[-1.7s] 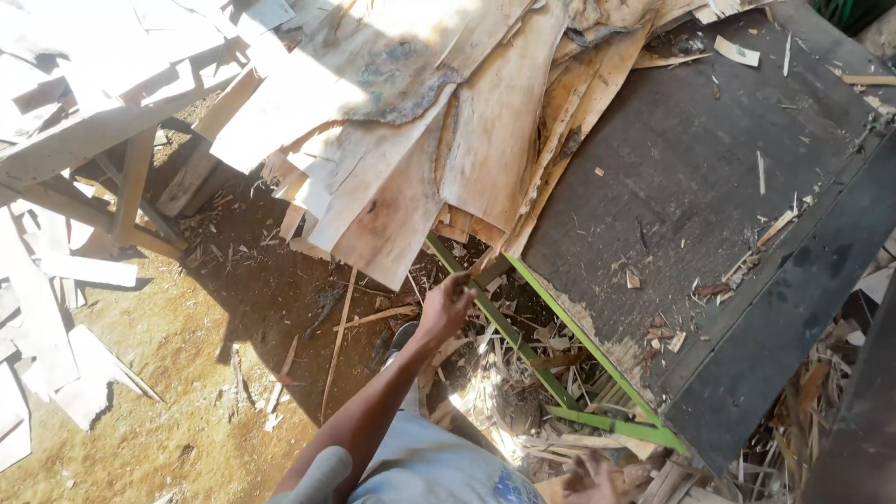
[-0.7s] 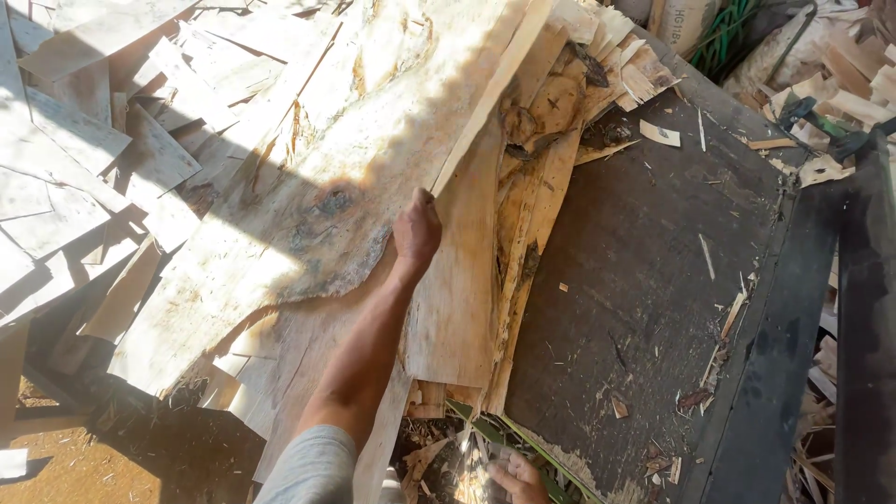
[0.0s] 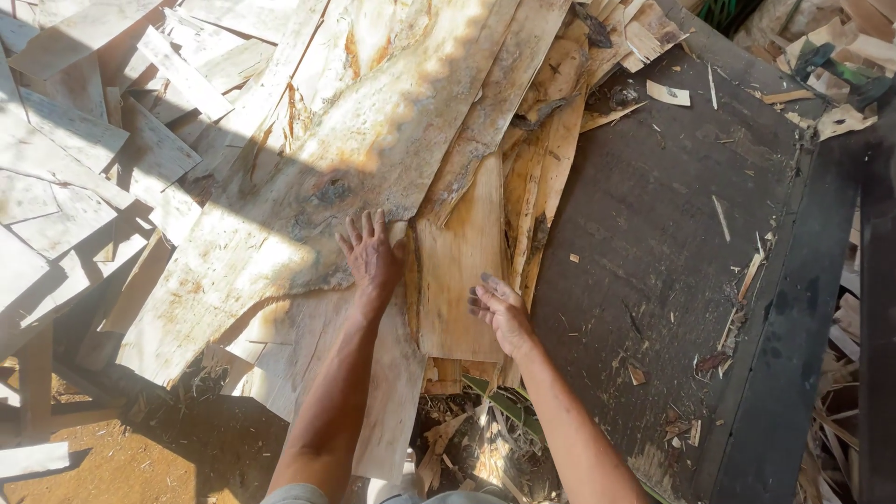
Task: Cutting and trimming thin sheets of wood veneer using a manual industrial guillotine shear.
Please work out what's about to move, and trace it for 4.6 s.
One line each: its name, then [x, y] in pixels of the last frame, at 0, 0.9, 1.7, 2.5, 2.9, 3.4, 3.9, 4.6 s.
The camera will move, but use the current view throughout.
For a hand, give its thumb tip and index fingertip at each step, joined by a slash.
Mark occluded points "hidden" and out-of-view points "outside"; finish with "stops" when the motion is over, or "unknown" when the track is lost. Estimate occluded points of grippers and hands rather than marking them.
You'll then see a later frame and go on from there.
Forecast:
large knotty veneer sheet: [333, 185] [306, 172] [369, 207] [551, 336] [603, 378] [603, 433] [694, 464] outside
narrow veneer strip: [497, 98] [485, 57] [594, 169] [709, 273] [694, 336] [710, 462] outside outside
left hand: [404, 243]/[381, 212] [291, 288]/[249, 268] [315, 337]/[325, 311] [489, 419]/[513, 381] [547, 442]/[559, 405] [564, 455]/[570, 420] [579, 475]/[592, 438] outside
right hand: [479, 289]/[478, 278] [411, 183]/[426, 185] [571, 270]/[585, 258] [583, 378]/[591, 374] [591, 480]/[590, 468] outside outside outside

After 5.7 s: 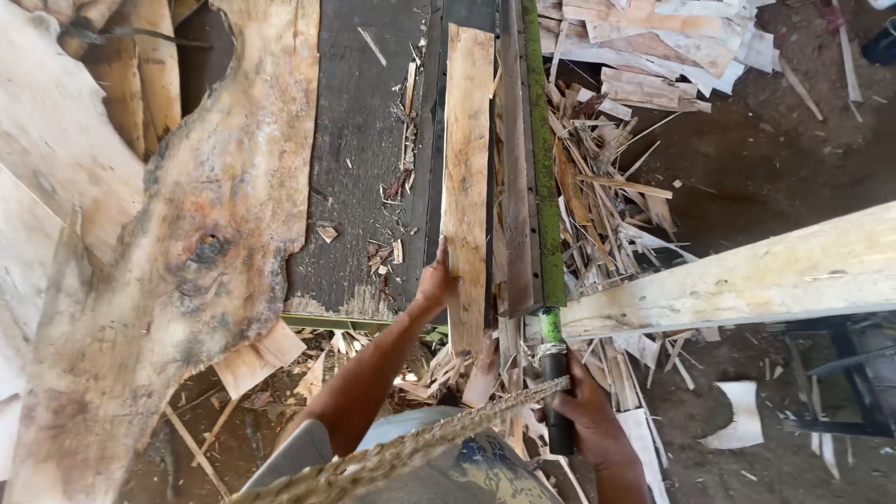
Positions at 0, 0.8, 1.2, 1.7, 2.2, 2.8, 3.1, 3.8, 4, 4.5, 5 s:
narrow veneer strip: [468, 189] [459, 181] [458, 185] [440, 189] [448, 184] [461, 203] [471, 214] [468, 196] [468, 196] [470, 197] [463, 187]
green guillotine blade arm with handle: [536, 168] [508, 181] [503, 185] [508, 194] [539, 193] [548, 188] [545, 183] [519, 187] [522, 191] [527, 182] [507, 188]
braided rope: [413, 445] [503, 462] [523, 466] [468, 469] [488, 447] [485, 429] [470, 437] [481, 478] [490, 477] [541, 450] [437, 484]
left hand: [459, 280]/[435, 235] [463, 259]/[444, 221] [454, 255]/[438, 219] [421, 274]/[419, 233] [451, 283]/[425, 245] [428, 256]/[436, 250] [452, 274]/[440, 248] [458, 266]/[444, 240] [457, 266]/[443, 240] [458, 264]/[445, 238] [454, 252]/[440, 230]
right hand: [548, 398]/[561, 344] [529, 401]/[558, 345] [541, 380]/[551, 355] [515, 409]/[536, 368] [519, 413]/[544, 377] [526, 404]/[549, 373] [526, 404]/[549, 369] [525, 404]/[552, 364] [532, 402]/[555, 362] [542, 393]/[562, 358] [513, 388]/[528, 367]

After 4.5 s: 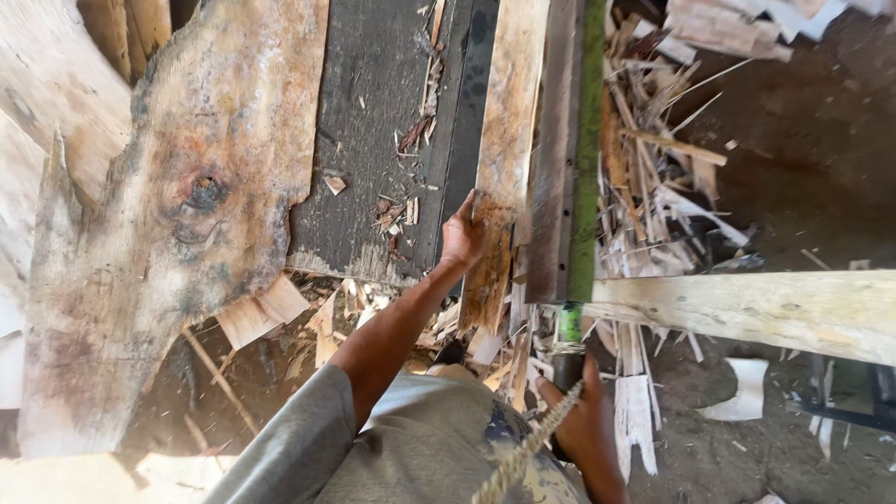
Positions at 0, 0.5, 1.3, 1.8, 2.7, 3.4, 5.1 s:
narrow veneer strip: [505, 151] [500, 139] [446, 104] [352, 124] [328, 91] [302, 144] [228, 233]
green guillotine blade arm with handle: [577, 154] [547, 150] [609, 184] [627, 201] [628, 203] [616, 202] [433, 91]
braided rope: [529, 448] [418, 440] [483, 445] [517, 456] [510, 450] [514, 454] [520, 125]
left hand: [478, 223]/[469, 192] [476, 211]/[465, 182] [460, 159]/[450, 142] [404, 155]/[398, 152] [426, 162]/[418, 148] [361, 172]/[349, 165] [306, 276]/[293, 264]
right hand: [540, 383]/[568, 350] [509, 359]/[528, 340] [526, 379]/[554, 356] [537, 376]/[569, 359] stops

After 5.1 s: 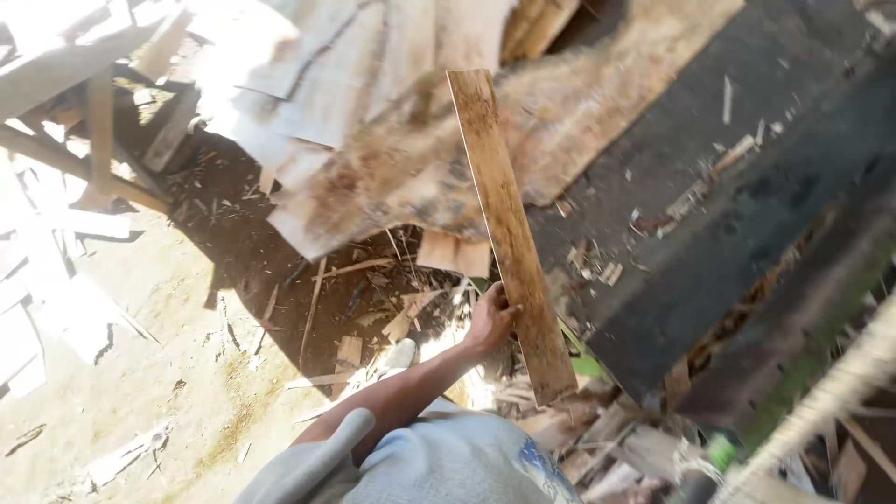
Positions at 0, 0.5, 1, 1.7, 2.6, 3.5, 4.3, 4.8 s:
large knotty veneer sheet: [441, 168] [441, 168] [441, 168] [529, 165] [517, 176] [518, 175] [555, 127] [505, 92]
narrow veneer strip: [508, 231] outside hidden hidden hidden hidden hidden hidden
pale wavy-edged veneer sheet: [469, 31] [469, 31] [469, 31] [469, 31] [469, 31] [612, 25] [557, 217] [617, 216]
left hand: [519, 306]/[513, 288] outside [383, 119]/[356, 83] [357, 121]/[359, 124] [345, 158]/[355, 153] [346, 193]/[359, 194] [344, 160]/[358, 161] [359, 101]/[356, 71]

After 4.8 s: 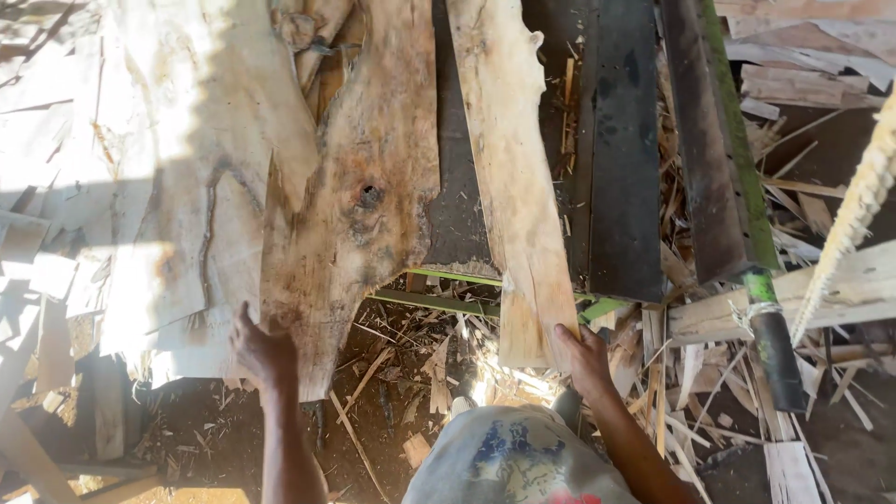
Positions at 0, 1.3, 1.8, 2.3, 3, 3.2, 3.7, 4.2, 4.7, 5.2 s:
large knotty veneer sheet: [364, 196] [478, 196] stops
pale wavy-edged veneer sheet: [515, 175] [548, 217] [622, 219] [642, 211] [665, 174] [661, 175] [657, 187] stops
green guillotine blade arm with handle: [721, 147] [721, 147] [721, 147] [721, 147] [893, 98] [895, 93] [848, 126] [830, 133] stops
braided rope: [847, 224] [847, 224] [847, 224] [847, 224] outside outside outside outside outside outside
left hand: [291, 313]/[266, 300] [581, 315]/[582, 308] [620, 337]/[626, 339] [651, 293]/[643, 301] [669, 315]/[662, 314] [663, 304]/[651, 296] [670, 299]/[658, 298] stops
right hand: [559, 326]/[554, 325] [647, 366]/[646, 344] [739, 397]/[739, 371] [730, 397]/[736, 391] outside outside [875, 377]/[863, 353] [857, 387]/[851, 353] [859, 387]/[854, 351] [855, 392]/[857, 357]

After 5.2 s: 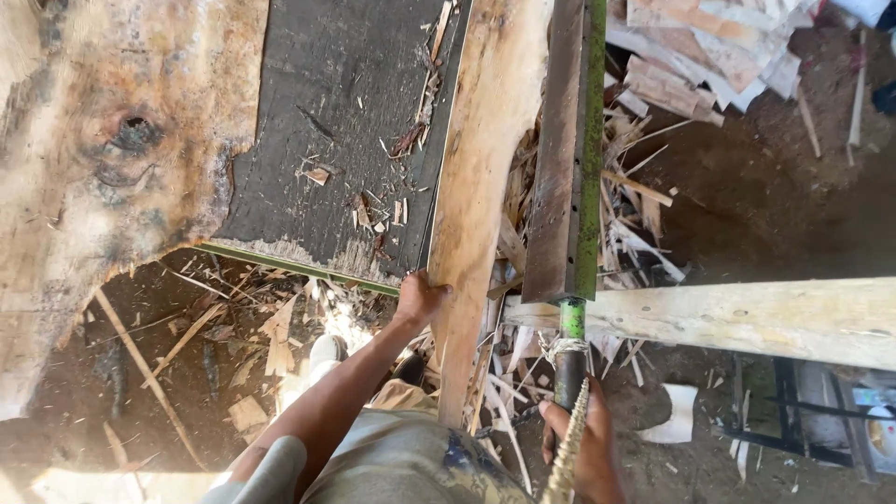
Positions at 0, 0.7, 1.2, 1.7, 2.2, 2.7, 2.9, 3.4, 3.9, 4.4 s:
pale wavy-edged veneer sheet: [476, 161] [494, 171] [497, 160] [492, 160] [505, 167] [493, 163] [489, 155] [470, 127] [479, 118] [471, 79]
green guillotine blade arm with handle: [577, 154] [574, 180] [589, 183] [625, 200] [720, 227] stops
braided rope: [570, 448] [427, 442] [483, 454] [490, 445] [474, 324] stops
short veneer offcut: hidden hidden hidden hidden hidden hidden [482, 276] [557, 278] [636, 269] outside
left hand: [449, 287]/[439, 282] [457, 261]/[440, 255] [465, 249]/[449, 246] [459, 240]/[444, 233] [462, 234]/[446, 223] [454, 282]/[437, 269] [448, 268]/[433, 258] [424, 234]/[406, 217] [419, 244]/[400, 218] [412, 251]/[406, 228]
right hand: [539, 408]/[558, 373] [504, 392]/[524, 372] [523, 382]/[540, 361] [525, 381]/[541, 363] [492, 324]/[480, 326] [462, 279]/[457, 281] [470, 289]/[478, 291] [535, 329]/[537, 316] [627, 315]/[625, 312] [475, 35]/outside

